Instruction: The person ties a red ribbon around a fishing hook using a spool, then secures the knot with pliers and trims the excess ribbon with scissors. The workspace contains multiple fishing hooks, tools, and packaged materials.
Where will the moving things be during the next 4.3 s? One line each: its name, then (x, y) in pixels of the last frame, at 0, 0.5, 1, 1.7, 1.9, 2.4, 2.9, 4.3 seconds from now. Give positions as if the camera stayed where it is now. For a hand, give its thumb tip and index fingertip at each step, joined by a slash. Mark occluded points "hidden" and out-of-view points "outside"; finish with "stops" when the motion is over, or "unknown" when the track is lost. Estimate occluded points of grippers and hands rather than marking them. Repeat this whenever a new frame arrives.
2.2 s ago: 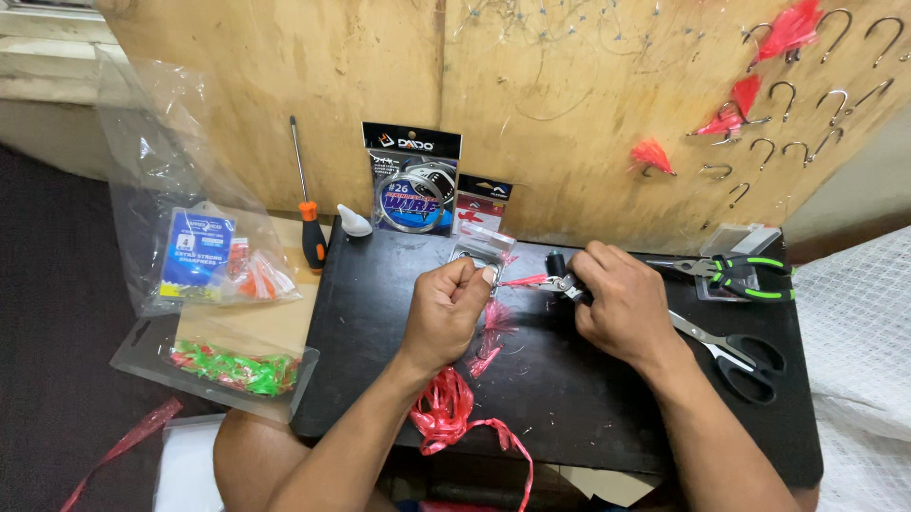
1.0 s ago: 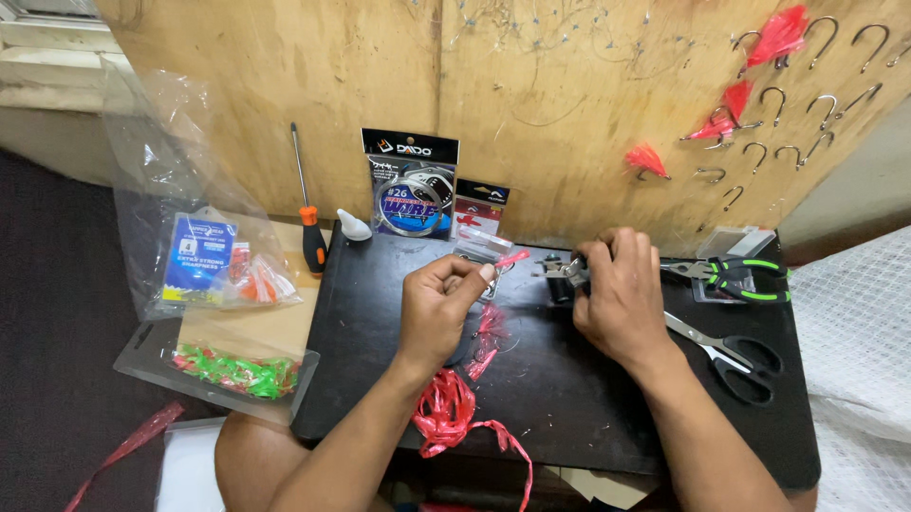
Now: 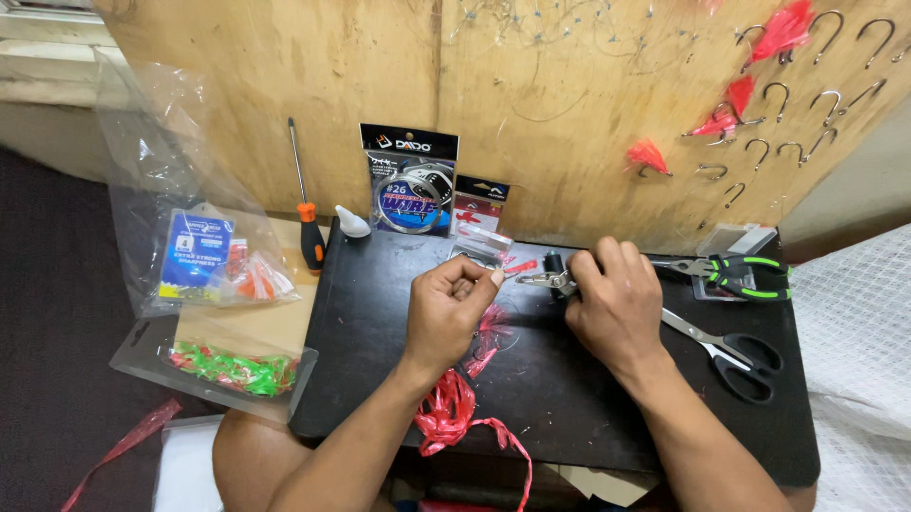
fishing hook with red ribbon: (517, 270) (516, 294) (513, 292) (527, 275) (519, 267) (520, 267) (524, 272) (521, 279)
small black-handled pliers: (561, 282) (562, 293) (561, 289) (584, 271) (584, 267) (570, 279) (564, 276) (572, 287)
left hand: (500, 278)/(499, 283) (501, 283)/(476, 315) (490, 278)/(465, 309) (501, 281)/(502, 283) (493, 275)/(494, 275) (493, 266)/(493, 272) (500, 272)/(497, 278) (500, 277)/(470, 303)
right hand: (590, 285)/(577, 269) (554, 296)/(578, 287) (550, 284)/(581, 284) (604, 282)/(593, 246) (607, 281)/(594, 245) (580, 284)/(570, 269) (589, 285)/(571, 253) (579, 288)/(586, 277)

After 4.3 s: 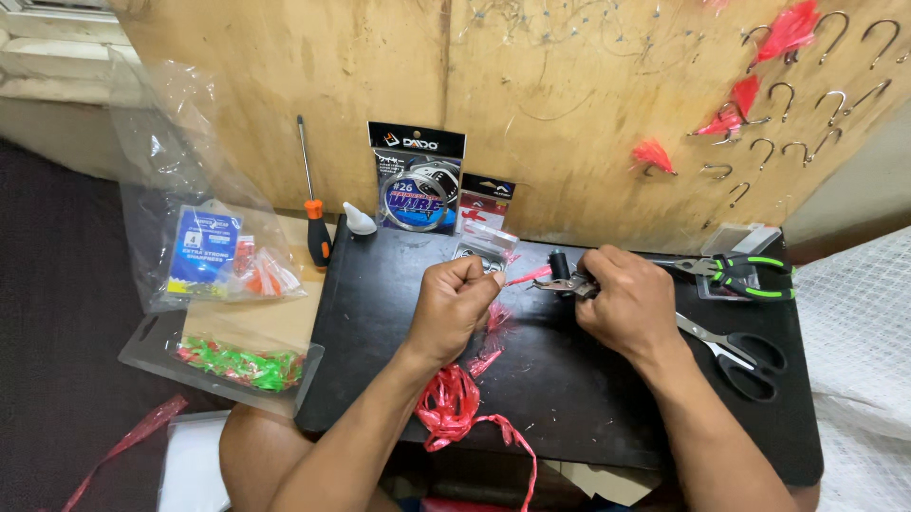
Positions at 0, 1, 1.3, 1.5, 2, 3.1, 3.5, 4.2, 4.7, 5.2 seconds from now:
fishing hook with red ribbon: (525, 277) (543, 271) (509, 241) (501, 233) (500, 230) (512, 221) (498, 212) (509, 218) stops
small black-handled pliers: (576, 286) (579, 271) (590, 270) (586, 297) (572, 335) stops
black-handled scissors: (719, 343) (719, 343) (719, 343) (719, 343) (719, 343) (686, 303) (593, 254) (592, 264) stops
left hand: (504, 275)/(474, 301) (520, 291)/(523, 283) (494, 259)/(498, 256) (486, 253)/(491, 249) (490, 257)/(493, 248) (489, 247)/(491, 253) (477, 242)/(485, 242) (492, 248)/(497, 251) stops
right hand: (582, 288)/(590, 277) (595, 271)/(580, 249) (606, 275)/(600, 251) (576, 315)/(603, 293) (564, 343)/(593, 307) (712, 327)/(717, 276) (610, 277)/(622, 225) (606, 287)/(617, 240) (611, 283)/(620, 240) (615, 284)/(621, 239)

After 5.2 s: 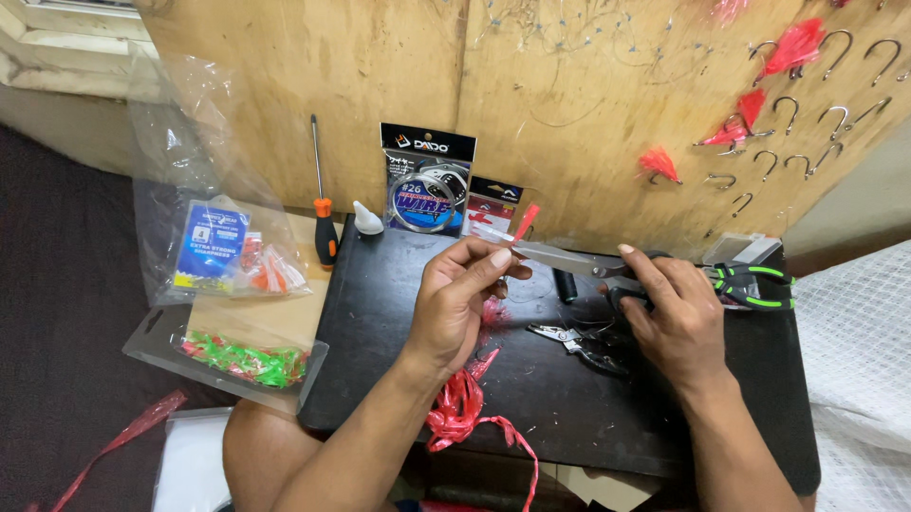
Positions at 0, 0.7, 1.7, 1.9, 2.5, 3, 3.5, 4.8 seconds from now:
fishing hook with red ribbon: (522, 226) (513, 221) (514, 225) (516, 226) (527, 236) (545, 265) (554, 265) (522, 237)
black-handled scissors: (599, 270) (593, 272) (650, 314) (659, 316) (667, 324) (678, 327) (698, 335) (698, 335)
black thread spool: (565, 284) (565, 284) (565, 284) (565, 284) (565, 284) (565, 284) hidden (602, 279)
left hand: (506, 256)/(508, 257) (501, 251)/(509, 254) (504, 247)/(503, 255) (506, 251)/(508, 255) (518, 262)/(518, 262) (531, 277)/(530, 273) (534, 273)/(538, 280) (500, 249)/(511, 255)
right hand: (620, 290)/(627, 246) (610, 296)/(614, 252) (678, 354)/(706, 355) (681, 353)/(709, 356) (686, 351)/(715, 353) (562, 263)/(560, 249) (573, 266)/(567, 246) (589, 296)/(606, 293)

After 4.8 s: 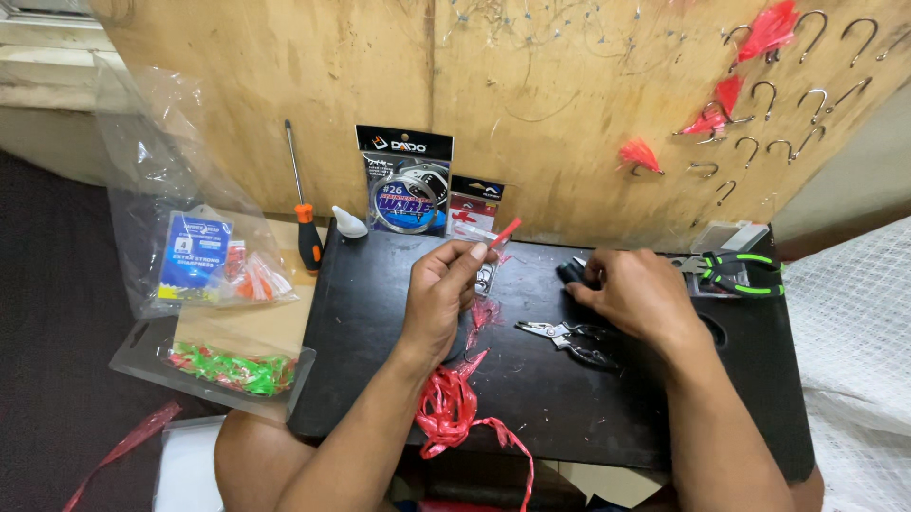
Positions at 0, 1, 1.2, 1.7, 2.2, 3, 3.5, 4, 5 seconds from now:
fishing hook with red ribbon: (504, 235) (501, 232) (500, 233) (503, 237) (516, 247) (510, 238) (509, 238) (526, 249) (484, 225)
black thread spool: (572, 279) (523, 302) stops
left hand: (482, 248)/(494, 253) (481, 247)/(491, 250) (481, 248)/(491, 252) (483, 251)/(495, 254) (499, 257)/(507, 260) (486, 253)/(494, 259) (485, 255)/(495, 259) (508, 266)/(516, 272) (469, 246)/(480, 249)
right hand: (576, 290)/(593, 286) (592, 279)/(597, 282) (585, 271)/(590, 276) (565, 275)/(580, 271) (561, 268)/(570, 260) (564, 281)/(572, 285) (553, 286)/(562, 274) (536, 257)/(540, 254) (592, 236)/(594, 223)

